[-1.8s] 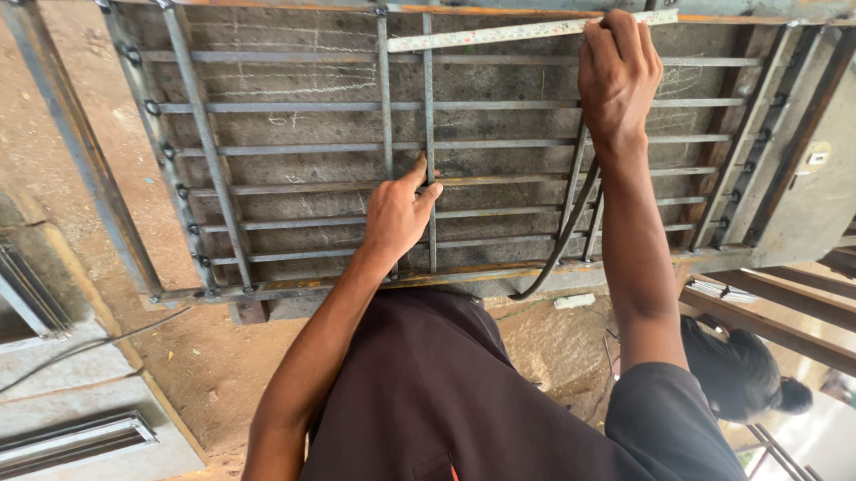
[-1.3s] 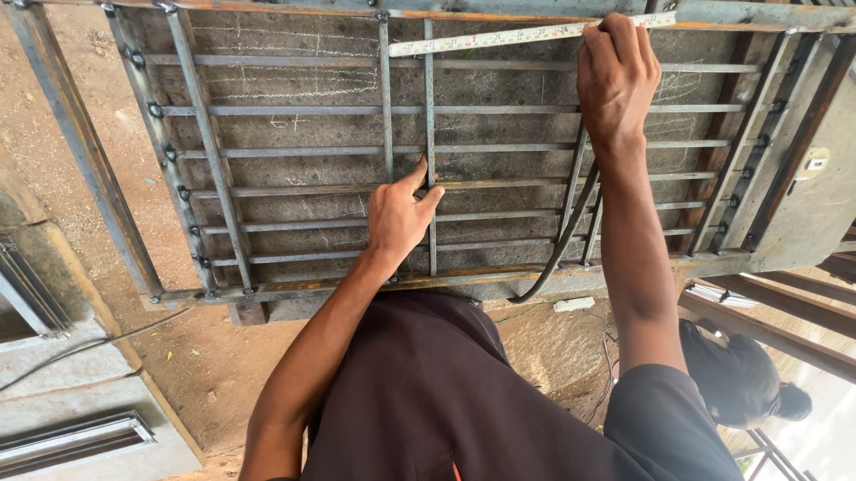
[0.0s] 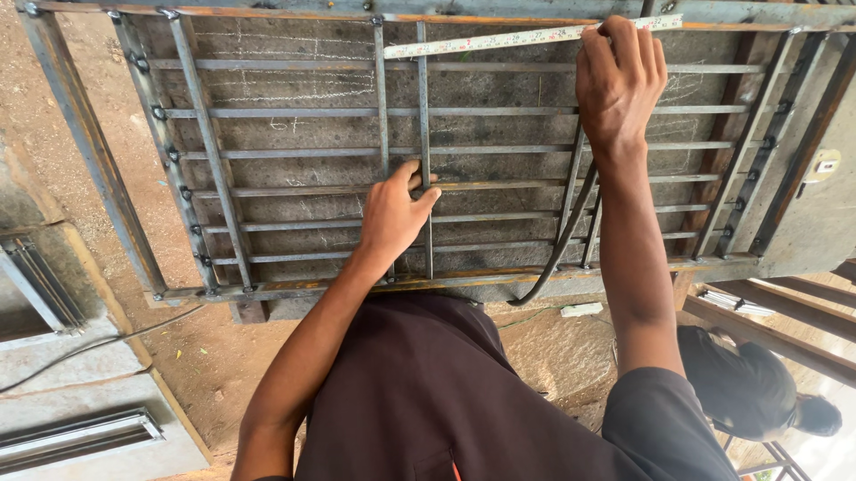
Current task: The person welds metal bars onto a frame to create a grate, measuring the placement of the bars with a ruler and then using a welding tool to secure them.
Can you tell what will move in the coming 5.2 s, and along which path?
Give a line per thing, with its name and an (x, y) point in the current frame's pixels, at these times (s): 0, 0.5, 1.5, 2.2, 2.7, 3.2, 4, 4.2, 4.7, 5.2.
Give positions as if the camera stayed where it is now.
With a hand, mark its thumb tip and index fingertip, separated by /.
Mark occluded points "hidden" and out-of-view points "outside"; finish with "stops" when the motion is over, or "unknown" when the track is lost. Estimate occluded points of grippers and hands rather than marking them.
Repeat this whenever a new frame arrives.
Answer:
white measuring ruler strip: (532, 37) (562, 38) (521, 49) (529, 55) (521, 58) (517, 54) (517, 52) (518, 53) (514, 60) (610, 182)
square metal bar: (425, 150) (421, 163) (426, 155) (426, 167) (425, 162) (423, 161) (424, 161) (425, 162) (427, 158) (424, 170)
left hand: (437, 191)/(423, 167) (430, 186)/(427, 170) (433, 188)/(416, 161) (434, 196)/(416, 167) (433, 194)/(413, 165) (433, 194)/(413, 164) (433, 194)/(415, 165) (433, 192)/(415, 165) (434, 185)/(419, 161) (431, 164)/(412, 142)
right hand: (602, 37)/(592, 40) (648, 53)/(640, 55) (589, 58)/(583, 59) (594, 57)/(588, 61) (586, 65)/(579, 64) (584, 62)/(577, 59) (582, 58)/(576, 56) (582, 57)/(576, 56) (578, 61)/(571, 65) (600, 152)/(604, 151)

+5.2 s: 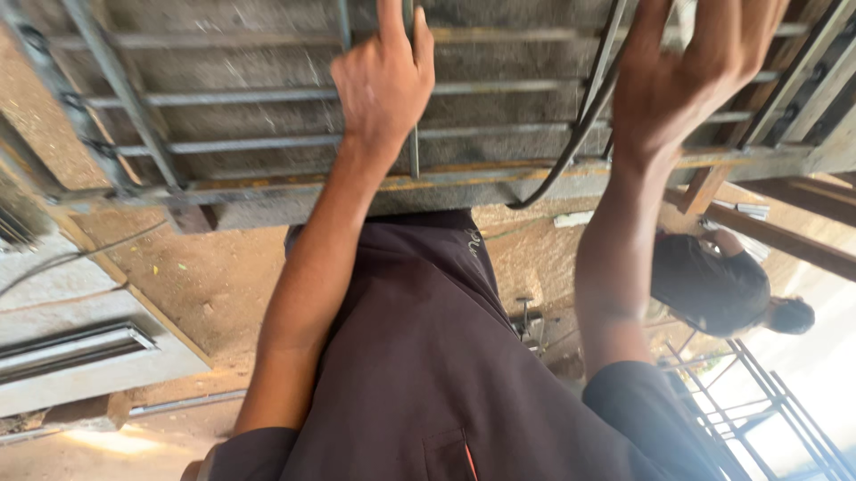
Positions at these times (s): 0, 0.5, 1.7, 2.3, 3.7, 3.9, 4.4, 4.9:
white measuring ruler strip: (683, 19) (524, 99) (221, 131) (212, 130) outside outside outside outside
square metal bar: (413, 40) (402, 38) outside outside (393, 60) (390, 30) outside outside
square metal bar: hidden hidden hidden hidden (508, 290) (515, 303) (530, 263) (530, 242)
left hand: (420, 19)/outside (454, 112)/(436, 81) (260, 136)/(279, 122) (295, 198)/(289, 191) (403, 10)/outside (405, 5)/(378, 1) (398, 2)/(370, 3) outside/(372, 14)
right hand: outside (496, 170)/(506, 162) outside outside (480, 262)/(498, 251) (465, 273)/(479, 253) (489, 224)/(486, 220) (474, 209)/(480, 207)

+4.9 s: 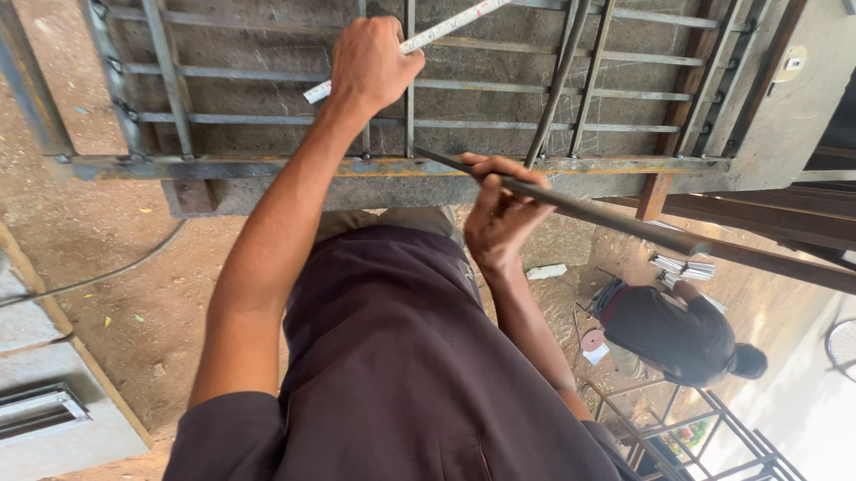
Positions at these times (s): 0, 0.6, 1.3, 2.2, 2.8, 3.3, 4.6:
white measuring ruler strip: (441, 29) (437, 33) (442, 27) (432, 35) (447, 23) outside outside
square metal bar: (411, 37) (413, 52) (413, 45) (412, 56) (413, 21) outside outside
square metal bar: (546, 195) (581, 241) (552, 203) (546, 220) (610, 225) (554, 133) (453, 49)
left hand: (410, 54)/(397, 63) (420, 52)/(396, 56) (421, 46)/(396, 59) (423, 49)/(402, 52) (425, 47)/(403, 60) outside outside
right hand: (495, 175)/(502, 168) (527, 211)/(552, 205) (480, 175)/(499, 164) (472, 191)/(491, 185) (537, 197)/(558, 180) (539, 166)/(546, 140) (445, 47)/(423, 48)

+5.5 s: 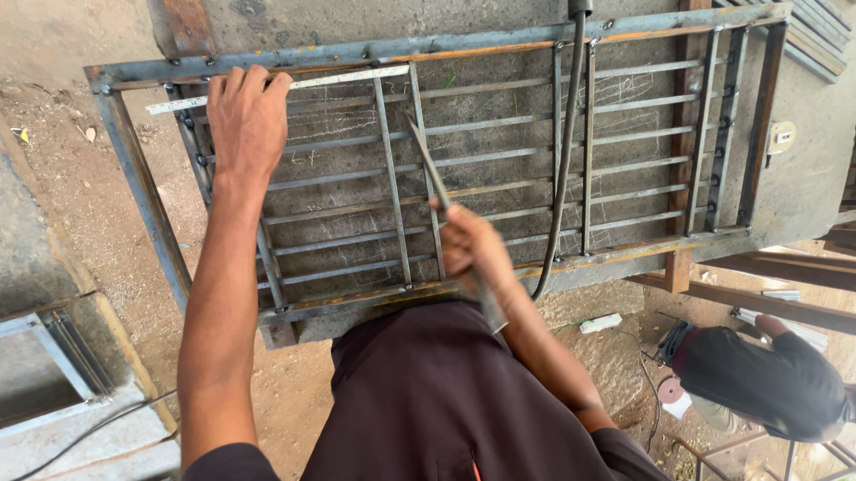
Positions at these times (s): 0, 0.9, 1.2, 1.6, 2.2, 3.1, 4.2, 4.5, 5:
white measuring ruler strip: (281, 86) (230, 112) (190, 137) (166, 146) (163, 145) (306, 181) (343, 235) (333, 237) (333, 237)
square metal bar: (452, 220) (606, 90) (551, 45) hidden hidden (523, 221) (514, 255) (516, 272) (553, 312)
left hand: (273, 90)/(281, 84) (227, 125)/(229, 118) (181, 163)/(186, 152) (166, 174)/(168, 159) (162, 165)/(164, 151) (299, 190)/(296, 182) (357, 237)/(348, 223) (398, 245)/(394, 232) (395, 251)/(391, 239)
right hand: (444, 214)/(419, 210) (565, 99)/(529, 72) (496, 43)/(440, 31) outside (512, 20)/(451, 3) (524, 230)/(513, 227) (511, 268)/(513, 255) (519, 286)/(519, 269) (554, 326)/(549, 308)

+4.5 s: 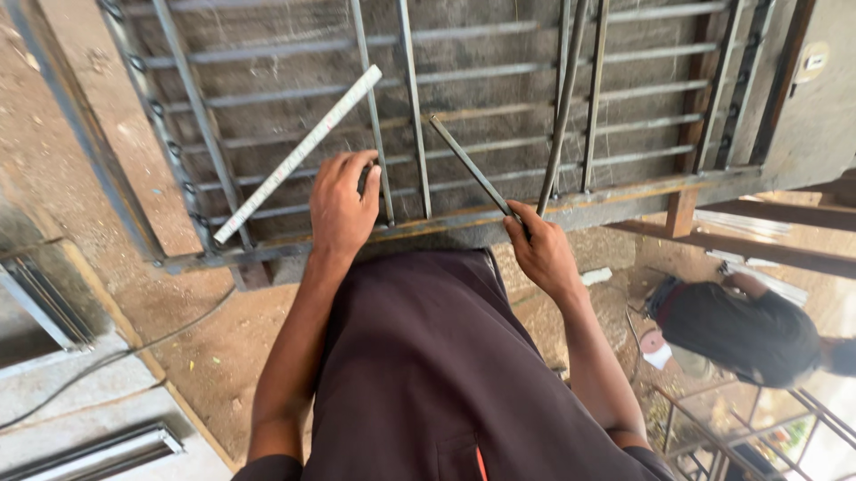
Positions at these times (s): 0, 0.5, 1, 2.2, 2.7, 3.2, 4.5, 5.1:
square metal bar: (506, 208) (543, 251) (576, 127) (502, 85) (513, 97) (437, 107) (460, 113) (496, 83)
left hand: (376, 170)/(371, 155) (371, 174)/(366, 161) (330, 190)/(327, 177) (309, 200)/(305, 188) (307, 199)/(303, 188) (306, 200)/(303, 190) (298, 198)/(292, 185) (120, 164)/(74, 169)
right hand: (508, 222)/(509, 206) (543, 264)/(540, 248) (571, 169)/(565, 144) (499, 80)/(494, 43) (499, 90)/(502, 54) (463, 90)/(457, 61) (466, 97)/(480, 63) (495, 84)/(507, 54)

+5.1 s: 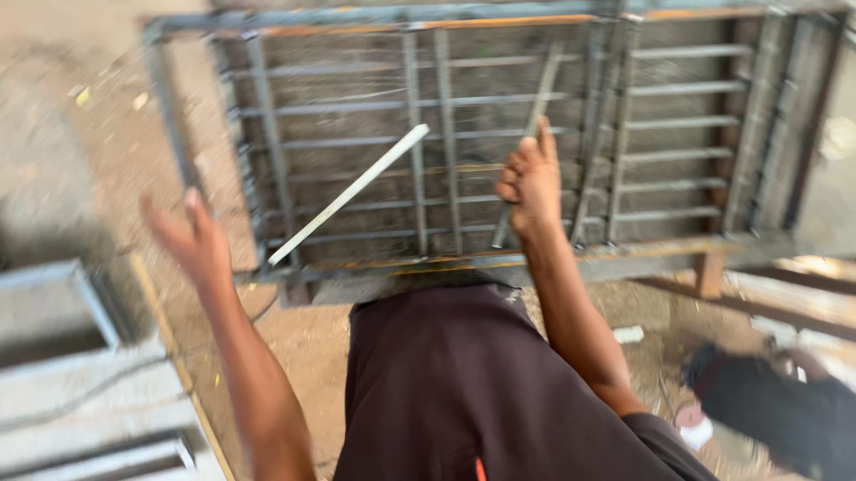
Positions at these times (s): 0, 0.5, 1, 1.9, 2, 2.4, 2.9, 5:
square metal bar: (449, 143) (449, 143) (449, 143) (436, 141) (433, 143) (499, 125) (650, 27) hidden
square metal bar: (528, 144) (504, 145) (557, 148) (557, 218) (563, 229) (609, 295) (636, 314) (632, 305)
left hand: (199, 192)/(161, 193) (177, 153)/(189, 153) (176, 156)/(195, 158) (432, 223)/(454, 214) (439, 220)/(444, 219) (535, 170)/(543, 165) (707, 83)/(740, 80) unknown
right hand: (527, 146)/(540, 120) (528, 143)/(533, 121) (551, 148)/(565, 121) (549, 237)/(537, 232) (554, 252)/(543, 244) (586, 313)/(574, 301) (618, 327)/(610, 314) (619, 315)/(610, 304)

